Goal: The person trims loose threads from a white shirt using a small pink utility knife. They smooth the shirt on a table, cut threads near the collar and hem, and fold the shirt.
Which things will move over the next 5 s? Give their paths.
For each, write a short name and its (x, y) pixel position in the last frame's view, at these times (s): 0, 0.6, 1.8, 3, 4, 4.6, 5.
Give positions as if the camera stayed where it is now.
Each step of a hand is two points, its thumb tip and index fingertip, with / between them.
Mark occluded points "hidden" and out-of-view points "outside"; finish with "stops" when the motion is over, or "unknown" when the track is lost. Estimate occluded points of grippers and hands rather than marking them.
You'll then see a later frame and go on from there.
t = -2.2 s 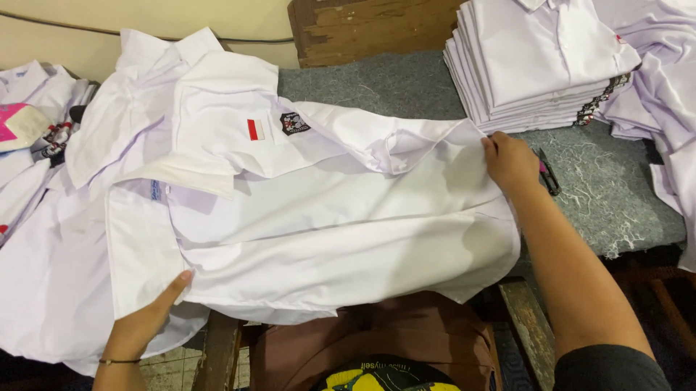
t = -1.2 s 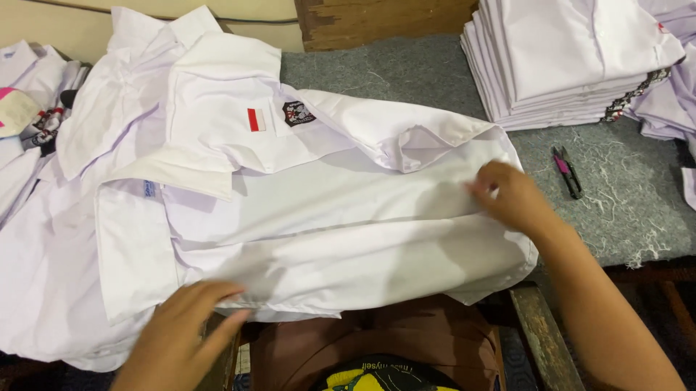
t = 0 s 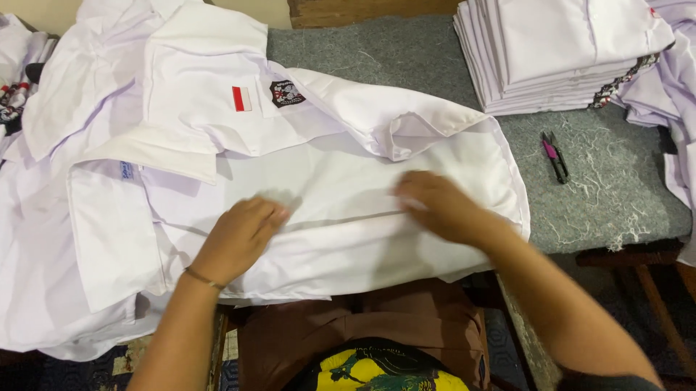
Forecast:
left hand: (286, 214)/(284, 220) (275, 183)/(255, 158) (263, 185)/(243, 158) (250, 184)/(242, 158) (254, 181)/(231, 157) stops
right hand: (404, 205)/(399, 205) (382, 178)/(384, 147) (452, 157)/(464, 130) (340, 254)/(312, 252) (467, 156)/(471, 131) (405, 193)/(401, 158) (510, 167)/(516, 138)

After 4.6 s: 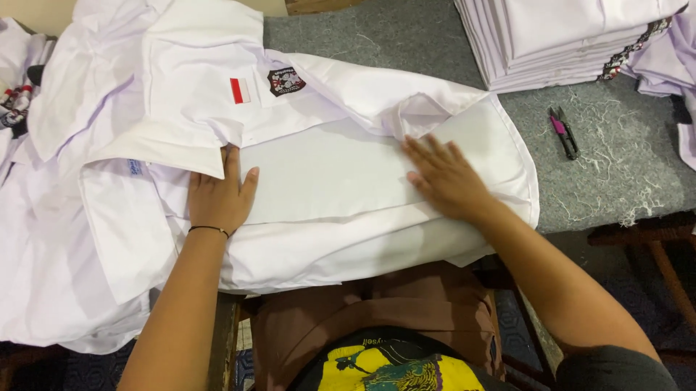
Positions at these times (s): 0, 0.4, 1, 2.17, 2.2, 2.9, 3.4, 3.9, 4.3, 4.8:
white shirt with flag patch and badge: (304, 165) (302, 164) (300, 163) (300, 154) (300, 154) (301, 149) (299, 149) (299, 154) (300, 147) (303, 149)
left hand: (255, 172)/(233, 147) (254, 172)/(233, 149) (257, 170)/(233, 151) (254, 169)/(231, 145) (253, 169)/(230, 143) (251, 169)/(229, 141) (252, 167)/(230, 140) (253, 166)/(229, 141) (254, 159)/(227, 141) (176, 143)/(191, 143)
right hand: (408, 175)/(403, 141) (516, 144)/(521, 115) (480, 145)/(481, 124) (427, 65)/(430, 58) (433, 49)/(440, 41) (448, 6)/outside (416, 24)/(421, 15) (441, 19)/(441, 20) (426, 46)/(429, 30) (444, 93)/(439, 84)

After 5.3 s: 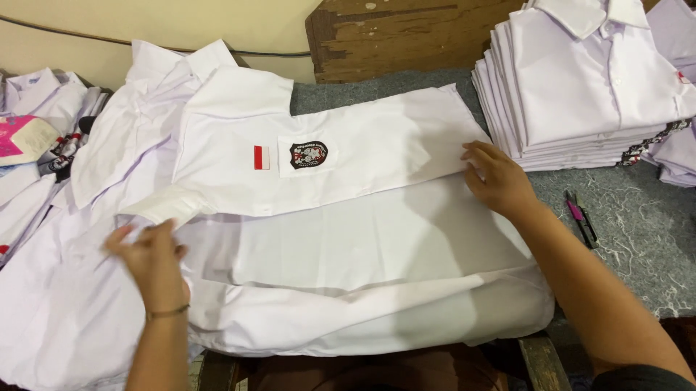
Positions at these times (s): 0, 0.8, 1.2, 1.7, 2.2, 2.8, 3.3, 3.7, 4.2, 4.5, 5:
white shirt with flag patch and badge: (318, 220) (315, 219) (318, 221) (316, 217) (319, 212) (320, 228) (319, 235) (318, 236) (317, 238) (317, 235) (308, 253)
left hand: (170, 225)/(131, 228) (301, 147)/(288, 132) (297, 146)/(283, 131) (298, 147)/(284, 132) (300, 149)/(285, 131) (303, 229)/(296, 202) (302, 231)/(294, 204) (302, 230)/(295, 203) (270, 268)/(261, 228) (245, 282)/(228, 252) (160, 355)/(152, 342)
right hand: (472, 171)/(465, 160) (392, 128)/(395, 109) (418, 113)/(423, 100) (389, 127)/(397, 105) (372, 161)/(370, 142) (467, 205)/(466, 183) (416, 245)/(409, 213) (518, 244)/(519, 213) (547, 251)/(549, 225) (558, 253)/(551, 235) (498, 304)/(495, 288)

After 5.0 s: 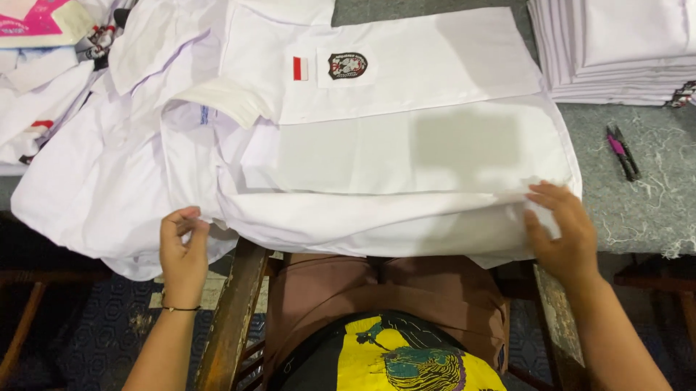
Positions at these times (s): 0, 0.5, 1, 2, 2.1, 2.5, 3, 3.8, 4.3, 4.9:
white shirt with flag patch and badge: (350, 143) (347, 144) (346, 142) (345, 141) (346, 142) (345, 142) (353, 137) (365, 144) (367, 142) (357, 132)
left hand: (204, 223)/(196, 212) (347, 247)/(353, 231) (345, 235)/(353, 205) (264, 243)/(274, 234) (275, 241)/(282, 234) (294, 238)/(304, 230) (288, 214)/(297, 204) (301, 235)/(309, 207) (278, 174)/(273, 183) (290, 150)/(275, 150)
right hand: (529, 212)/(529, 196) (385, 232)/(385, 221) (386, 239)/(390, 237) (402, 249)/(395, 229) (390, 249)/(383, 231) (363, 255)/(360, 238) (404, 236)/(384, 213) (556, 223)/(572, 228) (612, 162)/(622, 170) (563, 107)/(573, 111)

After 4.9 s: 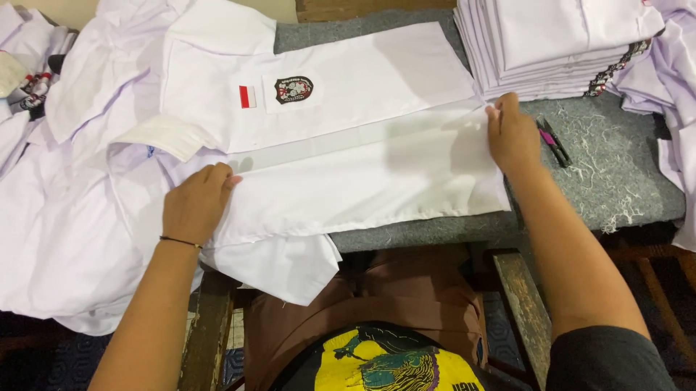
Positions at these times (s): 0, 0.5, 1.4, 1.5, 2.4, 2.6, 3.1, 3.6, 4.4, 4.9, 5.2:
white shirt with flag patch and badge: (304, 152) (308, 151) (299, 155) (293, 153) (289, 157) (290, 158) (283, 158) (287, 158) (287, 159) (283, 163) (282, 163)
pink and black thread snips: (552, 143) (554, 135) (476, 158) (400, 184) (335, 228) (333, 228) (338, 225) (337, 224) (336, 226) (325, 231) (317, 230)
left hand: (239, 179)/(224, 180) (232, 190)/(237, 178) (279, 235)/(287, 217) (296, 233)/(299, 217) (300, 233)/(301, 232) (300, 233)/(300, 233) (266, 244)/(273, 251) (284, 234)/(285, 228) (288, 231)/(288, 234) (280, 232)/(283, 237) (278, 231)/(282, 237)
right hand: (490, 108)/(500, 110) (548, 132)/(567, 120) (481, 165)/(477, 161) (402, 188)/(396, 181) (328, 234)/(323, 219) (326, 233)/(322, 219) (330, 229)/(323, 216) (328, 228)/(321, 215) (326, 229)/(320, 217) (317, 234)/(313, 221) (309, 233)/(309, 223)

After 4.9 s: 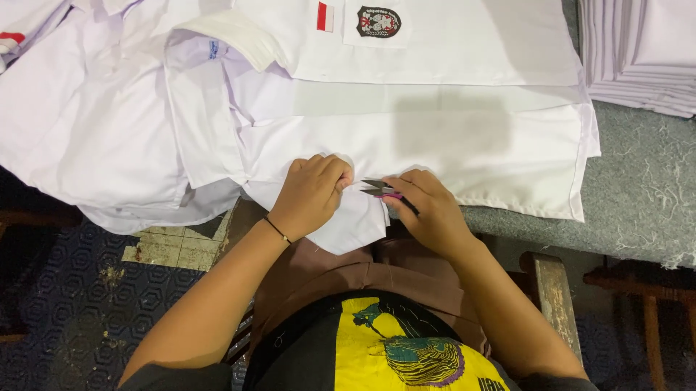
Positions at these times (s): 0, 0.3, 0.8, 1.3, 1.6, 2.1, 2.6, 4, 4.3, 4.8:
pink and black thread snips: (388, 192) (379, 190) (373, 188) (377, 189) (386, 184) (386, 184) (373, 185) (370, 184) (369, 185) (362, 186)
left hand: (341, 182)/(343, 187) (341, 179)/(342, 187) (341, 178)/(343, 186) (342, 177)/(343, 185) (330, 188)/(327, 198) (325, 184)/(328, 178) (334, 184)/(330, 187) (334, 183)/(329, 187) (330, 176)/(327, 177) (331, 195)/(333, 179)
right hand: (384, 194)/(384, 179) (376, 191)/(378, 180) (373, 190)/(372, 181) (374, 189)/(371, 180) (380, 184)/(374, 172) (380, 185)/(374, 172) (371, 189)/(368, 175) (366, 187)/(362, 176) (366, 188)/(362, 177) (362, 191)/(360, 177)

